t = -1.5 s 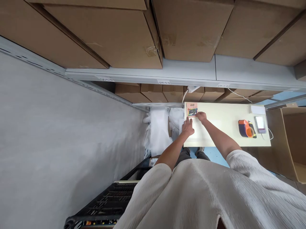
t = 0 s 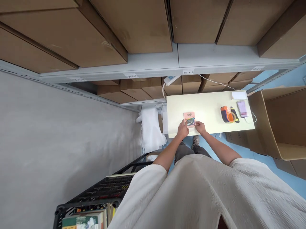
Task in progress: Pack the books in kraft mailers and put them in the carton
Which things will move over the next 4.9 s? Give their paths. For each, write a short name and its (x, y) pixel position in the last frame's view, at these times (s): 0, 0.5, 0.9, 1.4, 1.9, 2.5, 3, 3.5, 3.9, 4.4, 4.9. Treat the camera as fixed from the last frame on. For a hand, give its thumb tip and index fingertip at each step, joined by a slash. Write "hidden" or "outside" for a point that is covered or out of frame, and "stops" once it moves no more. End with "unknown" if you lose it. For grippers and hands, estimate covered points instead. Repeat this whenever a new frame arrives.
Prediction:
small pink book: (189, 120) (189, 119) (189, 119) (189, 119) (189, 118) (189, 119) (200, 117) (192, 116) (190, 118) (191, 118) (193, 116)
translucent white wrapping sheet: (190, 123) (190, 123) (195, 121) (193, 117) (190, 120) (190, 120) (199, 117) (191, 117) (190, 119) (190, 119) (192, 118)
left hand: (187, 128)/(187, 121) (193, 130)/(196, 123) (193, 131)/(197, 124) (187, 128)/(189, 120) (185, 127)/(190, 121) (187, 127)/(190, 122) (200, 123)/(201, 120) (190, 121)/(191, 120) (186, 123)/(185, 119) (188, 125)/(189, 120) (191, 125)/(194, 120)
right hand: (196, 125)/(194, 123) (200, 123)/(201, 121) (200, 123)/(201, 121) (195, 123)/(194, 119) (191, 123)/(188, 122) (194, 121)/(195, 120) (203, 118)/(204, 118) (195, 114)/(193, 118) (189, 119)/(189, 121) (195, 121)/(194, 120) (204, 120)/(203, 118)

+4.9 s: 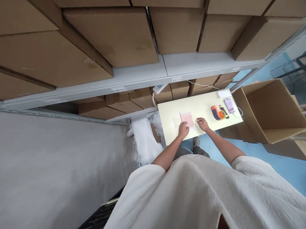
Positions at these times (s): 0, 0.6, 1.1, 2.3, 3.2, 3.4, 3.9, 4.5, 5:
black and yellow utility knife: (224, 112) (225, 112) (223, 111) (199, 121) (178, 122) (177, 119) (181, 127) (183, 136) (193, 122)
left hand: (187, 128)/(188, 123) (204, 124)/(205, 120) (203, 127)/(203, 123) (197, 117)/(195, 120) (174, 134)/(174, 131) stops
right hand: (198, 121)/(196, 120) (226, 117)/(225, 115) (223, 117)/(223, 115) (201, 124)/(200, 123) (180, 122)/(182, 124) (178, 120)/(180, 121) (180, 128)/(183, 129) (183, 136)/(187, 137) (193, 122)/(196, 125)

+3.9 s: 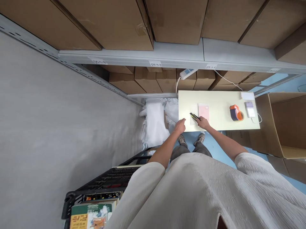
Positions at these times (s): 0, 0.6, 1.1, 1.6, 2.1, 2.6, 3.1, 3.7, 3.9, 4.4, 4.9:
small pink book: (204, 113) (204, 113) (204, 113) (202, 114) (201, 113) (202, 113) (202, 114) (203, 113) (203, 113) (201, 111) (192, 113)
translucent white wrapping sheet: (197, 116) (200, 116) (203, 116) (206, 114) (206, 113) (206, 113) (206, 113) (203, 114) (202, 114) (202, 112) (193, 114)
black and yellow utility knife: (196, 118) (197, 127) (212, 115) (237, 99) (264, 62) (256, 57) (264, 57) stops
left hand: (184, 125)/(187, 120) (185, 126)/(187, 120) (187, 125)/(188, 120) (200, 117)/(201, 113) (203, 117)/(202, 114) (203, 117)/(202, 114) (202, 118)/(202, 113) (196, 120)/(196, 115) (197, 123)/(197, 116) (196, 122)/(196, 115) (190, 118)/(189, 113)
right hand: (195, 119)/(197, 120) (196, 127)/(200, 129) (212, 115)/(213, 119) (236, 102)/(235, 101) (263, 69)/(263, 63) (257, 62)/(255, 57) (234, 86)/(229, 83) (207, 118)/(206, 114) (207, 116)/(207, 114) (204, 114)/(206, 113) (197, 116)/(197, 115)

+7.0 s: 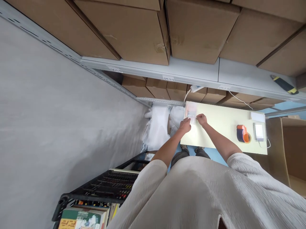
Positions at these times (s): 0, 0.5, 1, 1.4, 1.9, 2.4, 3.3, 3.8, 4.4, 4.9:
kraft mailer box with white labels: hidden hidden outside outside outside outside outside outside outside (196, 161)
left hand: (190, 126)/(191, 119) (190, 133)/(191, 126) (197, 159)/(193, 151) (184, 194)/(177, 186) outside outside outside outside outside (210, 201)/(215, 185)
right hand: (197, 118)/(198, 117) (202, 126)/(201, 124) (203, 149)/(202, 148) (185, 181)/(184, 180) outside outside outside outside outside (231, 187)/(223, 179)

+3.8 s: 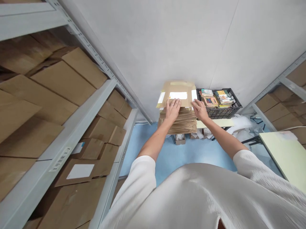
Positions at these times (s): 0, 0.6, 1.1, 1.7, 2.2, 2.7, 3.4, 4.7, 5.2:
kraft mailer box with white labels: (178, 95) (226, 101) (279, 128) (305, 147) (288, 147) (284, 149) (275, 150) (282, 152) (278, 152)
left hand: (177, 110)/(182, 100) (226, 113)/(233, 109) (277, 137)/(288, 137) (293, 146)/(304, 151) (281, 143)/(287, 148) (275, 140)/(279, 142) (268, 145)/(268, 143) (279, 137)/(282, 136) (275, 135)/(278, 136)
right hand: (192, 107)/(190, 101) (241, 118)/(239, 113) (297, 150)/(293, 144) outside (287, 156)/(287, 156) (301, 157)/(299, 156) (300, 158)/(299, 157) (297, 165)/(304, 172) (294, 165)/(299, 171)

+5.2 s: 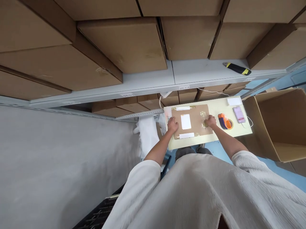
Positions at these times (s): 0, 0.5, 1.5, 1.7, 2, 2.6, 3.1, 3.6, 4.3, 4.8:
kraft mailer box with white labels: (192, 122) (193, 123) (209, 115) (210, 115) (211, 116) (210, 117) (208, 117) (206, 117) (201, 122) (201, 121)
left hand: (176, 123)/(176, 117) (176, 118)/(175, 118) (195, 121)/(192, 112) (197, 122)/(195, 114) (200, 122)/(199, 120) (198, 119)/(193, 112) (197, 117)/(195, 110) (196, 116)/(193, 109) (194, 121)/(191, 116) (206, 126)/(205, 118)
right hand: (206, 121)/(208, 117) (207, 114)/(209, 112) unknown

